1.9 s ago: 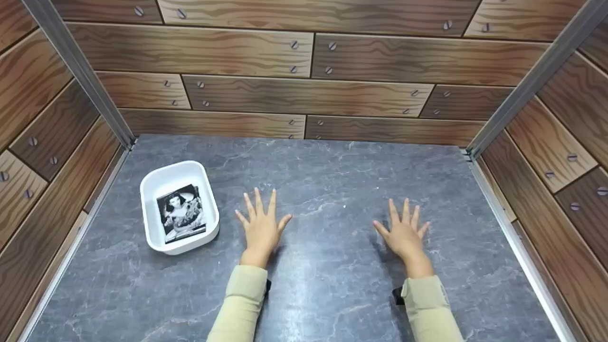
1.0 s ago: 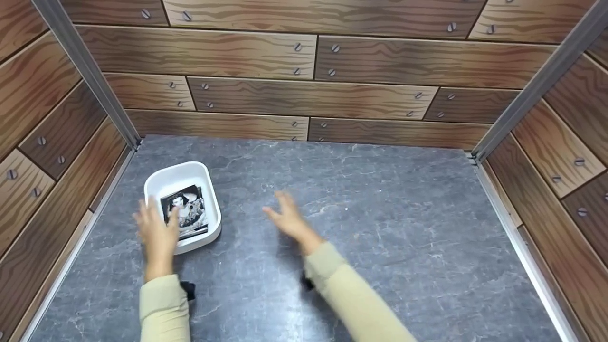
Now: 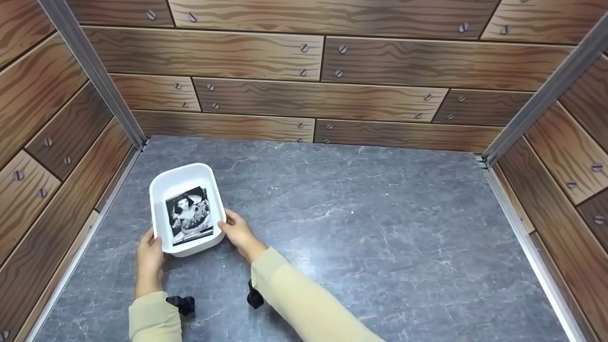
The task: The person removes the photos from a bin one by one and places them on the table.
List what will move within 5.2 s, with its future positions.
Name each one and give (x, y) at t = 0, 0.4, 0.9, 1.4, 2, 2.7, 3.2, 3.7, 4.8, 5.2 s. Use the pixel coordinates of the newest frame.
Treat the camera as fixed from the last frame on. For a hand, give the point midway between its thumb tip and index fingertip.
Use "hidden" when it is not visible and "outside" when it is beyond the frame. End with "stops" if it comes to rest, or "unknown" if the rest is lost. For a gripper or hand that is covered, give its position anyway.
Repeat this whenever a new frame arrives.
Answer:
white plastic bin: (188, 209) (209, 206) (255, 206) (300, 213) (316, 220) stops
black-and-white photo of a woman in a gown: (190, 216) (209, 212) (252, 211) (295, 218) (310, 225) (309, 225) (307, 225) (305, 223) (317, 203) (370, 176)
left hand: (169, 234) (191, 230) (237, 227) (280, 232) (294, 238) stops
right hand: (233, 219) (252, 217) (297, 222) (340, 234) (358, 242) (332, 207) (328, 219) (327, 221) (339, 207) (389, 186)

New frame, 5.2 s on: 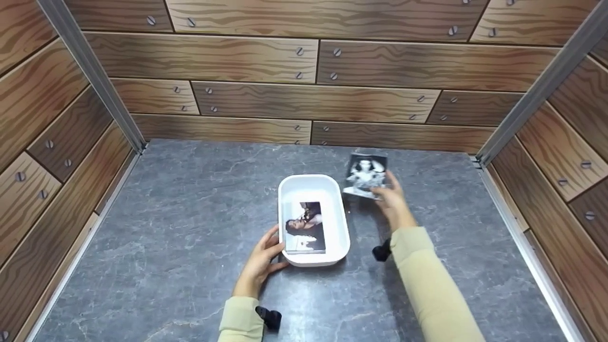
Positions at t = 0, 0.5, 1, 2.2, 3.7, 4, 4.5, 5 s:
black-and-white photo of a woman in a gown: (366, 176) (365, 185) stops
color photo of a long-haired person: (304, 227) (304, 227) (304, 227) (304, 227) (303, 222) (301, 221) (305, 214) (365, 177)
right hand: (384, 186) (386, 193) (383, 196) (346, 197) (324, 223) (317, 224) (326, 220) (385, 192)

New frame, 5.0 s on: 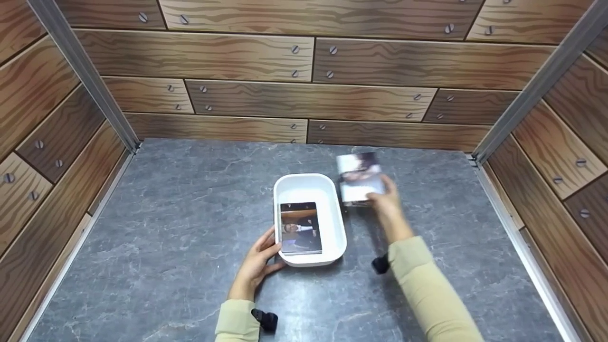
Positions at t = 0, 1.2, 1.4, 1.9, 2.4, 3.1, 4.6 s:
color photo of a long-haired person: (361, 177) (394, 187) stops
right hand: (382, 191) (413, 203) (412, 202) (406, 182) (347, 198) (318, 227) (320, 225)

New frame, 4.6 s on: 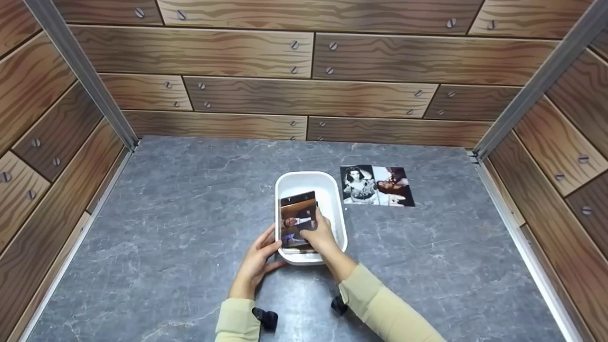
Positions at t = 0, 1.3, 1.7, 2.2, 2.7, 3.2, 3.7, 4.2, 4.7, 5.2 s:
color photo of a man in a suit: (298, 221) (299, 222) (302, 212) (385, 174) (441, 193) (429, 196) stops
right hand: (320, 223) (322, 221) (328, 213) (408, 184) (456, 200) (450, 207) (450, 204) (432, 185) (353, 190) (318, 218)

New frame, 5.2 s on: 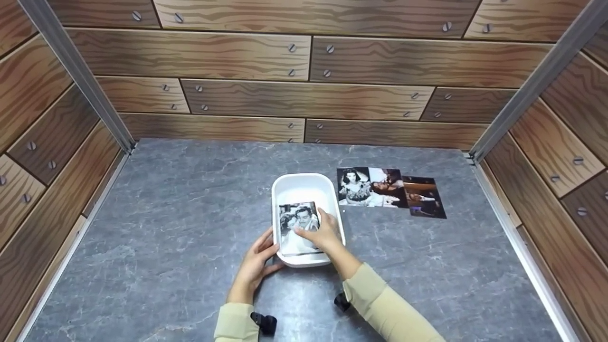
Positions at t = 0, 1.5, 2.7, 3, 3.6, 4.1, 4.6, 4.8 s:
black-and-white photo of a couple: (299, 227) (295, 220) (419, 183) (459, 199) (466, 210) stops
right hand: (316, 220) (315, 226) (438, 200) (474, 214) (485, 223) (481, 218) (443, 196) (415, 189)

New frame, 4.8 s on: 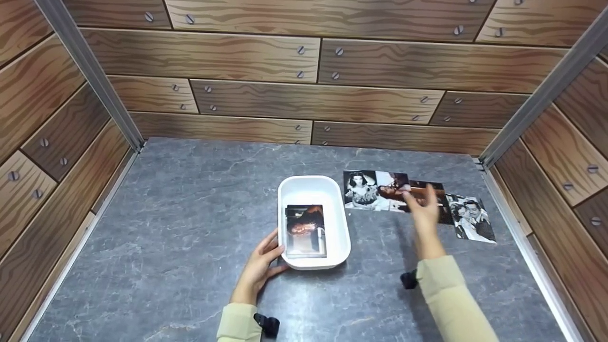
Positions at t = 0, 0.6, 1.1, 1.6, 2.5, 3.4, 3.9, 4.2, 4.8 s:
dark reddish portrait photo: (305, 231) (305, 231) (303, 230) (301, 230) (302, 227) (353, 218) (375, 234) (372, 236) (372, 238)
right hand: (423, 194) (328, 211) (319, 227) (319, 231) (322, 225) (377, 222) (397, 235) stops

